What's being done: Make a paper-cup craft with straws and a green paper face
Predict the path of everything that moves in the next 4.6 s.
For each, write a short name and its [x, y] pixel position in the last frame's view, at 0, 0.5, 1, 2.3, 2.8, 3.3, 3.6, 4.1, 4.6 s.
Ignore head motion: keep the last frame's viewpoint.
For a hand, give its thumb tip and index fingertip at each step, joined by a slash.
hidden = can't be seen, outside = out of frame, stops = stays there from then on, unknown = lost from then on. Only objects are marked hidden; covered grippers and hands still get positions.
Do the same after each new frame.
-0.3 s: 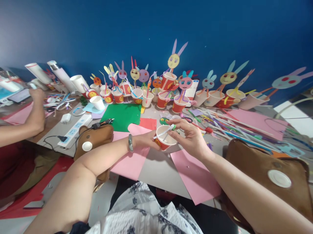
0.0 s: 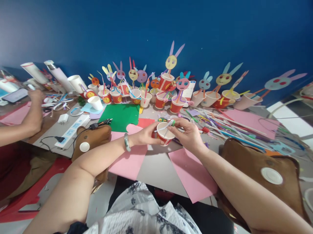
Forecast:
red paper cup with green and white straws: [165, 133] [164, 133] [165, 132] [162, 127] [162, 128] [160, 130] [158, 131] [157, 133] [157, 134]
left hand: [166, 145]/[168, 126] [157, 132]/[158, 127] [158, 130]/[156, 130] [156, 124]/[153, 124] [156, 123]/[152, 124] [152, 125]/[151, 126] [150, 115]/[151, 117] [163, 123]/[161, 123] [163, 120]/[158, 125]
right hand: [168, 126]/[169, 128] [167, 126]/[169, 129] [158, 136]/[165, 124] [166, 127]/[169, 116] [170, 122]/[170, 124] [169, 127]/[172, 128] [168, 129]/[169, 130] [167, 131]/[167, 130] [166, 132]/[166, 132]

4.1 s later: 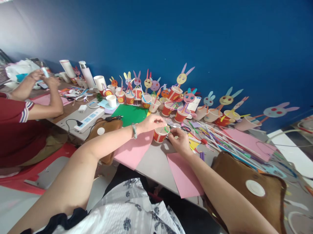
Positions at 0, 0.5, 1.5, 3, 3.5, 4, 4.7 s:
red paper cup with green and white straws: [160, 134] [160, 134] [160, 133] [157, 119] [160, 124] [162, 128] [162, 132]
left hand: [167, 125]/[166, 126] [168, 123]/[163, 126] [167, 123]/[164, 126] [154, 109]/[158, 111] [162, 120]/[160, 117] [166, 137]/[164, 119] [162, 142]/[167, 123]
right hand: [169, 134]/[169, 133] [168, 134]/[168, 135] [168, 134]/[168, 135] [172, 129]/[171, 131] [169, 131]/[171, 130] [171, 131]/[171, 128] [173, 128]/[171, 128]

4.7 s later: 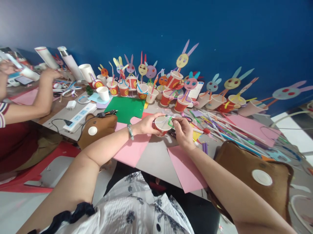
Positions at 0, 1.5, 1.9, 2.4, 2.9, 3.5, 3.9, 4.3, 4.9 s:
red paper cup with green and white straws: [162, 125] [165, 130] stops
left hand: [163, 136]/[167, 115] [165, 137]/[170, 121] [165, 138]/[170, 121] [161, 127]/[159, 126] [161, 128]/[158, 127] stops
right hand: [174, 120]/[172, 119] [169, 124]/[169, 126] [168, 124]/[170, 127] [169, 123]/[171, 128] [168, 123]/[171, 128] [167, 126]/[168, 127] [167, 126]/[167, 125] stops

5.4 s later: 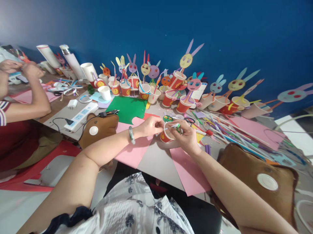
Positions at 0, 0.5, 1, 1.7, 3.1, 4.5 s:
left hand: [161, 131]/[162, 130] [161, 126]/[161, 126] [171, 128]/[170, 128] [169, 124]/[168, 127] [173, 127]/[170, 127] [174, 126]/[169, 126]
right hand: [171, 127]/[168, 125] [172, 126]/[173, 125] [167, 130]/[168, 134] [165, 130]/[165, 131] [173, 129]/[173, 132] [171, 127]/[172, 129]

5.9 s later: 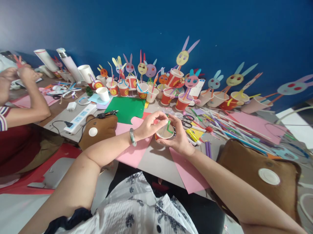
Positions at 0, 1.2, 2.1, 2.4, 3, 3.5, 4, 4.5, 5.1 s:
red paper cup with green and white straws: [164, 133] [165, 133] [165, 133] [165, 133] [167, 128] [166, 121] [165, 121] [164, 124] [161, 126]
left hand: [169, 120]/[167, 121] [172, 126]/[169, 124] [171, 127]/[166, 127] [171, 127]/[167, 125] [169, 126]/[167, 116] [169, 128]/[168, 109] [168, 127]/[165, 109] [170, 132]/[167, 112] [165, 113]/[163, 115]
right hand: [156, 140]/[168, 114] [157, 134]/[161, 119] [157, 135]/[163, 117] [157, 134]/[162, 117] [159, 132]/[170, 113] [171, 124]/[177, 109] [175, 119]/[176, 117] [175, 119]/[175, 121] [171, 122]/[170, 123]

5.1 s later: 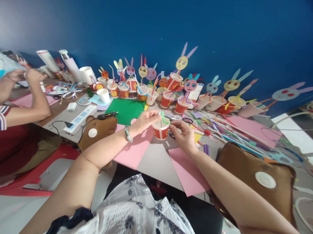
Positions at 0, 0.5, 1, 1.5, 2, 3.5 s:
red paper cup with green and white straws: [161, 128] [158, 133] [159, 132] [160, 134] [162, 142] [160, 149]
yellow glue stick: [191, 138] [191, 138] [191, 138] [191, 138] [189, 133] [168, 128]
left hand: [164, 116]/[163, 118] [164, 116]/[164, 120] [166, 121]/[165, 120] [166, 121]/[164, 120] [169, 126]/[167, 128] [172, 134]/[169, 137]
right hand: [170, 125]/[169, 125] [167, 128]/[167, 128] [168, 127]/[168, 128] [179, 119]/[182, 121] [187, 137]/[195, 136] [168, 131]/[168, 127]

